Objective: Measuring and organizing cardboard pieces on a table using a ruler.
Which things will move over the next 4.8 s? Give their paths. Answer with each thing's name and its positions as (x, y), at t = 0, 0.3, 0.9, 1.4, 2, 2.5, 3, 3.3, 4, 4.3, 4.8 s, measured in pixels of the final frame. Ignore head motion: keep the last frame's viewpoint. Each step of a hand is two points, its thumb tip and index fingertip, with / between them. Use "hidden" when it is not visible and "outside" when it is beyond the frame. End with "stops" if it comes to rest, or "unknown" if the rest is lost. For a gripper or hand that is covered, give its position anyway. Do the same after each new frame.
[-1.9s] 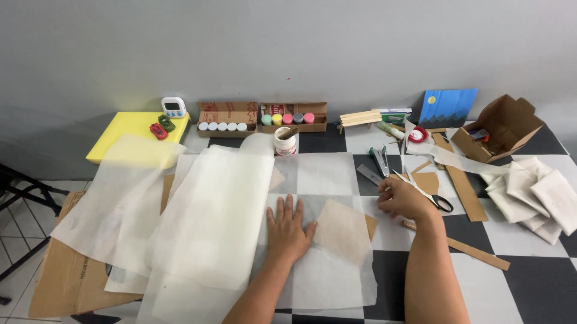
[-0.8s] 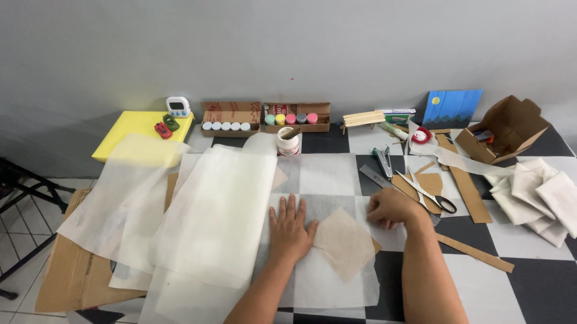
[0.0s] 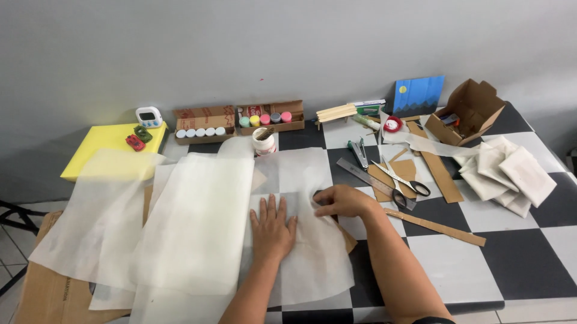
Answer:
metal ruler: (374, 184) (374, 184) (374, 184) (374, 184) (374, 184) (374, 184) (374, 184) (358, 166) (376, 200) stops
square cardboard piece with drawn circle: (335, 237) (335, 237) (331, 254) (354, 211) (346, 219) stops
black-handled scissors: (398, 180) (398, 180) (398, 180) (398, 180) (398, 180) (398, 180) (418, 186) (399, 181) (360, 192) (360, 192) (379, 185)
translucent white sheet: (305, 225) (303, 228) (298, 227) (308, 226) (310, 226) (303, 243) (310, 231) stops
wide long cardboard strip: (438, 169) (438, 169) (438, 169) (438, 169) (438, 169) (438, 169) (438, 169) (438, 169) (387, 149) (413, 139) (438, 172)
small cardboard offcut: (393, 178) (393, 178) (393, 178) (393, 178) (393, 178) (393, 178) (410, 168) (408, 169) (393, 177) stops
long white paper scrap: (428, 145) (428, 145) (428, 145) (428, 145) (428, 145) (428, 145) (428, 145) (428, 145) (386, 136) (427, 140) (418, 140)
left hand: (294, 215)/(283, 200) (294, 215)/(283, 201) (308, 222)/(285, 202) (317, 233)/(286, 201) (318, 232)/(286, 201) (311, 236)/(285, 200) (312, 220)/(287, 200) (328, 186)/(306, 163) (324, 186)/(305, 167) stops
right hand: (316, 212)/(316, 207) (323, 224)/(312, 208) (324, 232)/(312, 211) (332, 200)/(336, 178) (313, 195)/(314, 169) (280, 220)/(280, 202) (368, 176)/(375, 160) (353, 180)/(349, 168) (391, 170)/(391, 156) (413, 171)/(412, 154) (368, 176)/(368, 168)

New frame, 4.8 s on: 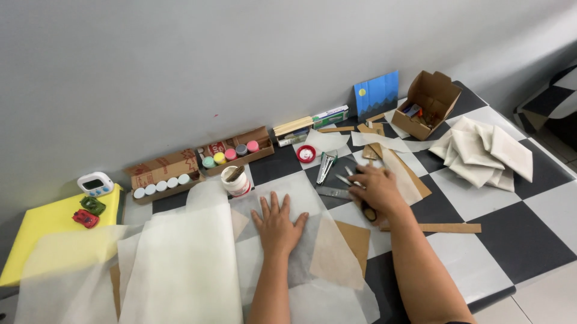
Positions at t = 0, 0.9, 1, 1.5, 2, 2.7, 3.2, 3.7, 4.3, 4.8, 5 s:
metal ruler: (339, 193) (328, 197) (337, 205) (330, 220) (329, 224) (333, 224) (414, 211) (425, 211) (298, 220) (299, 211) (295, 207)
square cardboard piece with drawn circle: (341, 251) (341, 251) (341, 251) (341, 251) (342, 263) (344, 272) (356, 256) (357, 213) (371, 195) stops
black-handled scissors: (363, 200) (425, 194) stops
left hand: (306, 213)/(286, 197) (305, 213)/(287, 200) (302, 213)/(290, 203) (327, 253)/(305, 203) (328, 248)/(305, 204) (326, 237)/(301, 205) (327, 236)/(301, 204) (323, 241)/(299, 211) (269, 218)/(260, 211) (268, 230)/(269, 220) (279, 228)/(275, 222)
right hand: (349, 188)/(347, 180) (336, 204)/(333, 192) (336, 227)/(337, 202) (338, 242)/(332, 213) (347, 238)/(326, 210) (341, 235)/(342, 226) (349, 236)/(346, 213) (354, 209)/(352, 189) (304, 198)/(297, 184) (321, 207)/(315, 192) (318, 202)/(313, 195)

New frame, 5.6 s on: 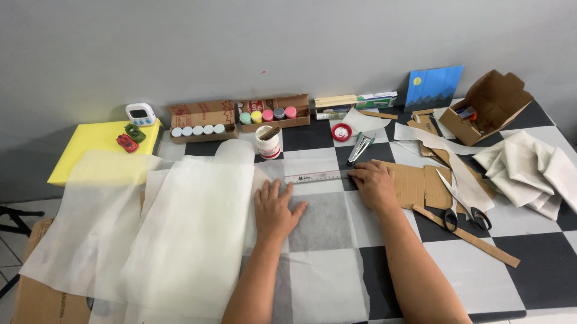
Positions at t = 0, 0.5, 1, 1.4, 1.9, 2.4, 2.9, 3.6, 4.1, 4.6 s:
metal ruler: (322, 176) (323, 175) (324, 176) (322, 187) (325, 190) (320, 190) (321, 188) (317, 191) (318, 190) (313, 193)
left hand: (305, 203)/(290, 186) (307, 202)/(290, 185) (307, 203)/(291, 185) (288, 197)/(283, 179) (289, 199)/(291, 190) (300, 204)/(290, 194) (309, 211)/(290, 189) (309, 212)/(290, 195) (310, 215)/(293, 191) (310, 215)/(294, 198)
right hand: (354, 178)/(350, 174) (359, 175)/(352, 173) (361, 177)/(353, 177) (361, 181)/(354, 180) (357, 189)/(352, 184) (347, 194)/(350, 197) (328, 198)/(345, 182) (332, 202)/(335, 186) stops

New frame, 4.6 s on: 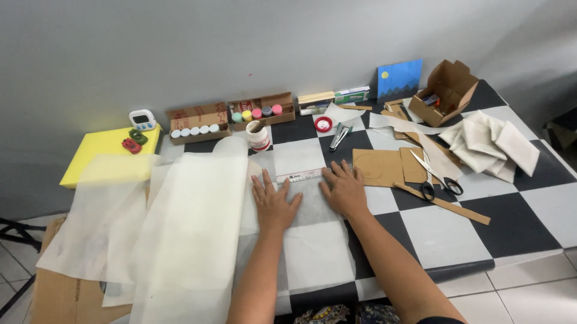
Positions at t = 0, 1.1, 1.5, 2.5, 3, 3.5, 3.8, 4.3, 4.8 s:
metal ruler: (303, 176) (313, 171) (314, 171) (313, 170) (317, 170) (321, 170) stops
left hand: (301, 194)/(286, 181) (302, 191)/(291, 178) (303, 192)/(292, 178) (304, 191)/(294, 176) stops
right hand: (321, 183)/(322, 170) (344, 174)/(339, 167) (345, 175)/(341, 167) (346, 175)/(336, 169) (346, 175)/(338, 168) (346, 174)/(342, 168) (346, 175)/(343, 168) stops

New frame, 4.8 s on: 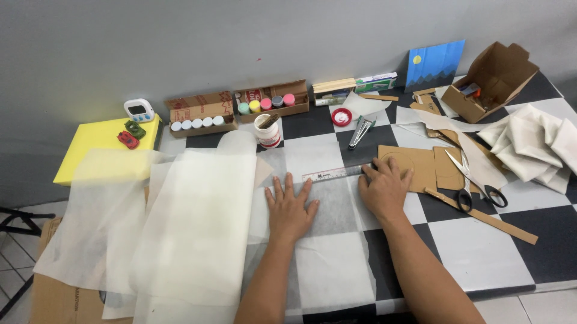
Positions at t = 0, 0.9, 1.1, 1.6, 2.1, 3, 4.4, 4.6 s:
metal ruler: (336, 173) (337, 172) (337, 173) (337, 172) (335, 176) (318, 183) (324, 181) (327, 181)
square cardboard piece with drawn circle: (408, 168) (408, 168) (408, 168) (408, 168) (408, 168) (391, 169) (414, 191) (414, 191)
left hand: (317, 200)/(309, 181) (317, 200)/(308, 181) (318, 200)/(309, 181) (317, 200)/(310, 181) (314, 199)/(289, 170) (299, 198)/(275, 171) (301, 198)/(285, 171) (302, 199)/(291, 177)
right hand: (363, 179)/(363, 169) (362, 179)/(363, 169) (362, 179)/(363, 169) (363, 179)/(364, 168) (363, 178)/(357, 170) (345, 180)/(339, 181) (351, 182)/(356, 175) (352, 187)/(358, 174)

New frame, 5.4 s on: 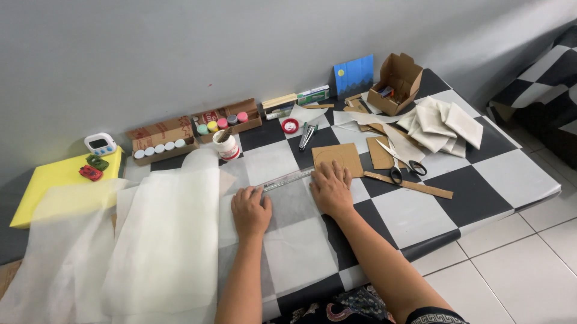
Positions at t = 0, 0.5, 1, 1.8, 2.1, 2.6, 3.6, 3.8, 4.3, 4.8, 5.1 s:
metal ruler: (288, 178) (288, 178) (287, 177) (289, 175) (290, 175) (280, 181) (277, 157) (277, 154) (274, 158) stops
left hand: (265, 198)/(260, 190) (265, 197)/(260, 190) (265, 197)/(259, 190) (265, 198)/(258, 187) (265, 197)/(258, 187) (257, 197)/(254, 185) (257, 174)/(248, 166) (258, 176)/(246, 164) (260, 178)/(243, 163) (212, 214)/(191, 205) (214, 219)/(194, 213)
right hand: (311, 184)/(312, 176) (310, 185)/(312, 175) (321, 181)/(328, 184) (389, 182)/(413, 192) (402, 184)/(421, 197) (304, 182)/(298, 174) (293, 161)/(290, 159) (296, 157)/(290, 155) (288, 161)/(287, 163) (294, 161)/(287, 158) (293, 164)/(288, 159)

